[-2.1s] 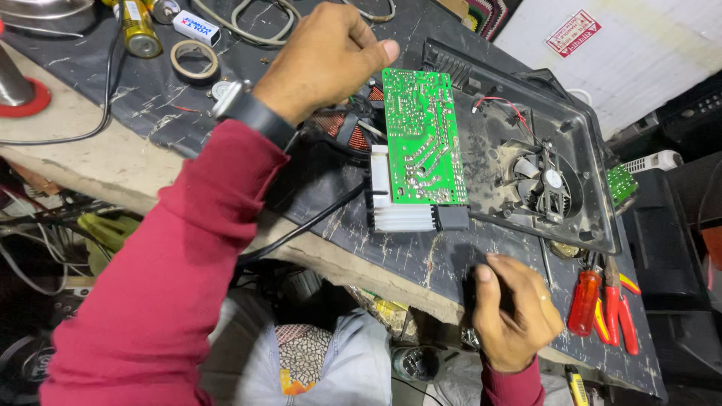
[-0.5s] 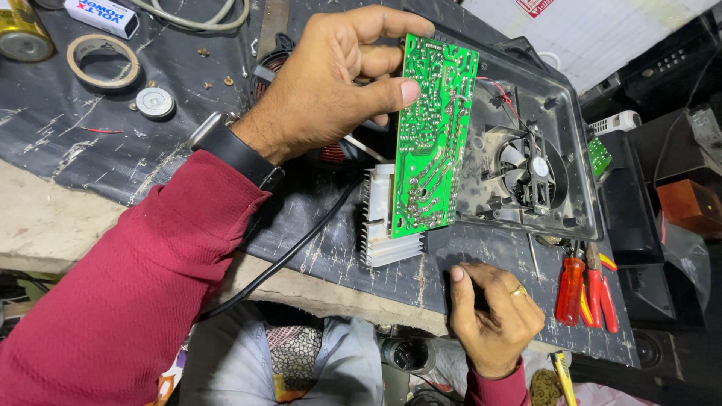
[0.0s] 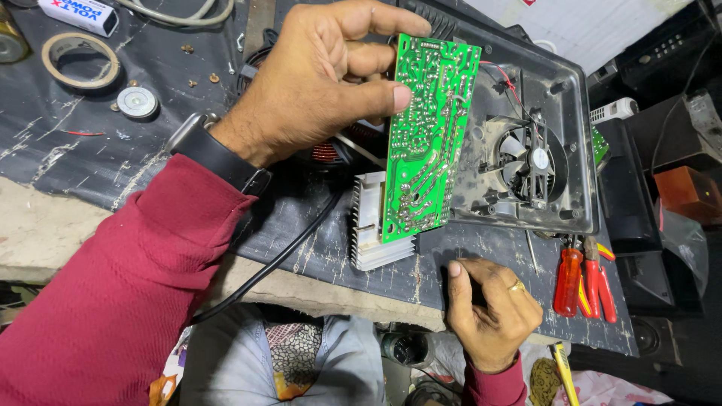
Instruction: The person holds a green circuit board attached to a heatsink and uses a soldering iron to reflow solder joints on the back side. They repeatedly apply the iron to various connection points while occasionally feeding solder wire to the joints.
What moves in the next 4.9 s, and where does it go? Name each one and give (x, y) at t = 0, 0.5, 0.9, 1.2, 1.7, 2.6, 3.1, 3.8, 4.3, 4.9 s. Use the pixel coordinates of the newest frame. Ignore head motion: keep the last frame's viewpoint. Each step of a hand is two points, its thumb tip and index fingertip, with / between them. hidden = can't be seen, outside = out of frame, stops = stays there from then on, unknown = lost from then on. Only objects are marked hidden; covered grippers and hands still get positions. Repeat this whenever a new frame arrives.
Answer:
green circuit board with heatsink: (424, 156) (428, 157) (429, 161) (430, 158) (437, 148) (438, 145) (430, 145) (437, 160) (436, 159) (440, 164)
yellow-handled soldering iron: (562, 361) (562, 361) (562, 361) (562, 361) (562, 361) (562, 361) (562, 361) (562, 361) (592, 398) (550, 351)
left hand: (406, 98)/(431, 29) (405, 103)/(430, 40) (406, 109)/(430, 43) (408, 109)/(426, 44) (398, 183)/(425, 25) (403, 174)/(438, 21) (409, 181)/(411, 162) (394, 203)/(409, 177) (392, 202)/(413, 175) (394, 208)/(420, 178)
right hand: (459, 262)/(465, 268) (460, 262)/(468, 261) (427, 258)/(435, 236) (415, 252)/(428, 232) (427, 248)/(437, 231) (439, 242)/(460, 239) (447, 243)/(471, 248) (568, 372)/(531, 361) (612, 383)/(589, 367) (576, 381)/(573, 366)

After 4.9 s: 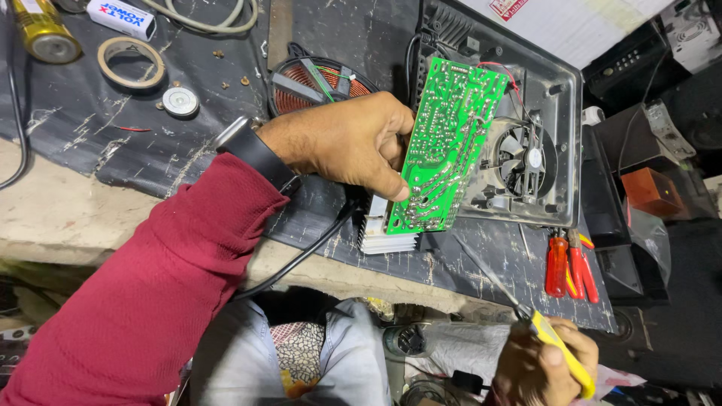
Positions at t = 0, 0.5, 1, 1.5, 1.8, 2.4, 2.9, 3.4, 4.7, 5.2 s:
yellow-handled soldering iron: (539, 325) (491, 278) (489, 276) (483, 273) (480, 268) (481, 263) (501, 263) (492, 249) (571, 258) (465, 310)
right hand: (559, 354)/(557, 341) (522, 313)/(527, 298) (519, 313)/(526, 297) (521, 310)/(525, 299) (521, 310)/(525, 296) (538, 289)/(526, 281) (550, 286)/(541, 278) (554, 273)/(541, 266) (625, 291)/(625, 287) (511, 349)/(517, 334)

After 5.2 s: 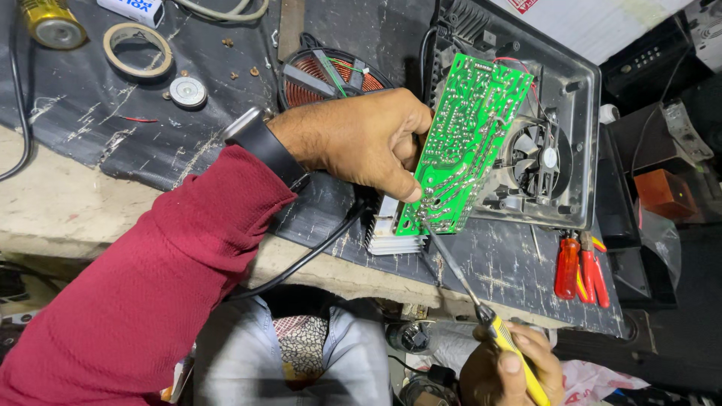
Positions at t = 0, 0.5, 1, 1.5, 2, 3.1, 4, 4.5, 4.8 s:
yellow-handled soldering iron: (499, 330) (495, 321) (494, 322) (496, 320) (495, 320) (502, 310) (540, 253) (591, 232) (596, 231)
right hand: (512, 357)/(519, 342) (505, 346)/(512, 336) (504, 347)/(511, 335) (512, 347)/(516, 336) (510, 344)/(512, 332) (529, 335)/(521, 320) (591, 282)/(585, 263) (633, 270)/(627, 251) (632, 250)/(627, 230)

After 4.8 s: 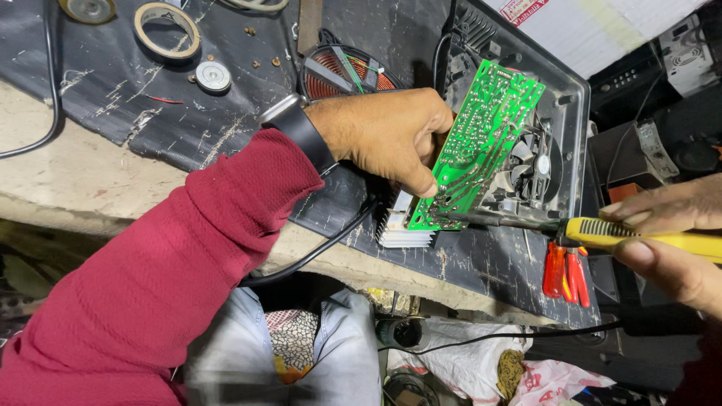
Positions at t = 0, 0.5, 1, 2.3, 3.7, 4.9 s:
yellow-handled soldering iron: (589, 231) (586, 222) (585, 218) (530, 160) (564, 248) (525, 300)
left hand: (426, 193)/(441, 172) (426, 193)/(445, 172) (426, 194)/(448, 172) (426, 191)/(440, 179) (424, 190)/(435, 167) (428, 183)/(449, 160)
right hand: (623, 250)/(617, 231) (620, 234)/(616, 229) (614, 220)/(617, 217) (520, 179)/(512, 167) (589, 265)/(586, 245) (541, 324)/(546, 301)

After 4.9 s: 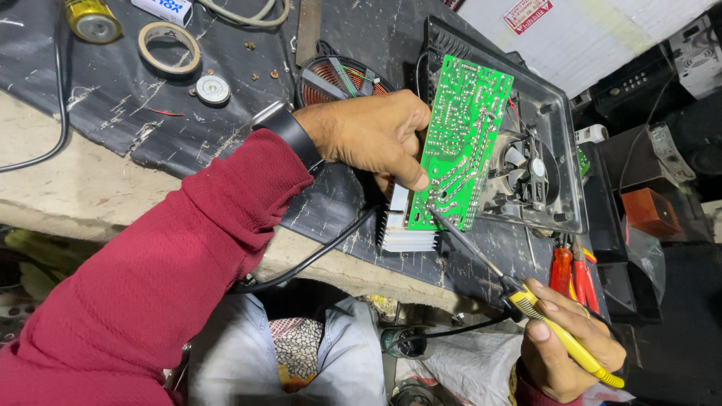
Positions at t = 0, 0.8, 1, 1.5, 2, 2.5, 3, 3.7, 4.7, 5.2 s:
yellow-handled soldering iron: (525, 301) (528, 297) (544, 298) (532, 299) (578, 259) (592, 177) (611, 186) (595, 187) (611, 258) (581, 256)
left hand: (421, 187)/(441, 165) (421, 186)/(442, 165) (421, 185)/(443, 163) (422, 186)/(439, 166) (428, 166)/(422, 164) (426, 165)/(425, 170) (428, 165)/(419, 170) stops
right hand: (541, 324)/(545, 301) (544, 321)/(548, 300) (560, 322)/(566, 302) (548, 320)/(553, 302) (607, 269)/(595, 255) (627, 155)/(610, 157) (656, 170)/(631, 172) (636, 175)/(612, 175) (649, 275)/(634, 257) (618, 275)/(606, 255)

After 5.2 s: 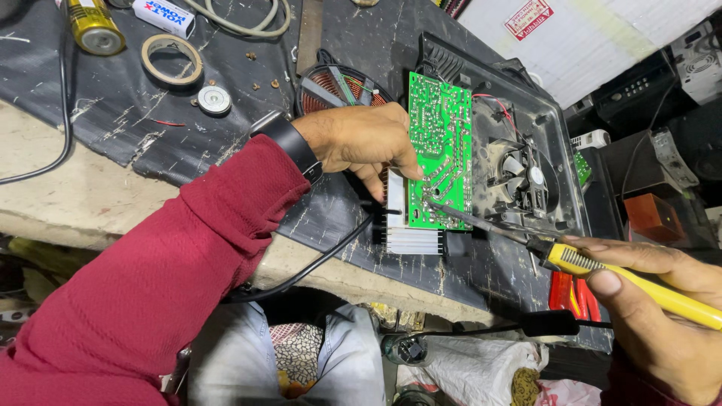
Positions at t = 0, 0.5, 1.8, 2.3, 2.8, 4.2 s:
green circuit board with heatsink: (437, 165) (437, 165) hidden hidden (373, 176) (389, 219)
yellow-handled soldering iron: (570, 259) (571, 259) (595, 381) (578, 386) (578, 386) hidden
right hand: (607, 278)/(595, 259) (610, 276)/(600, 257) (616, 393)/(613, 387) (539, 378)/(517, 372) outside outside

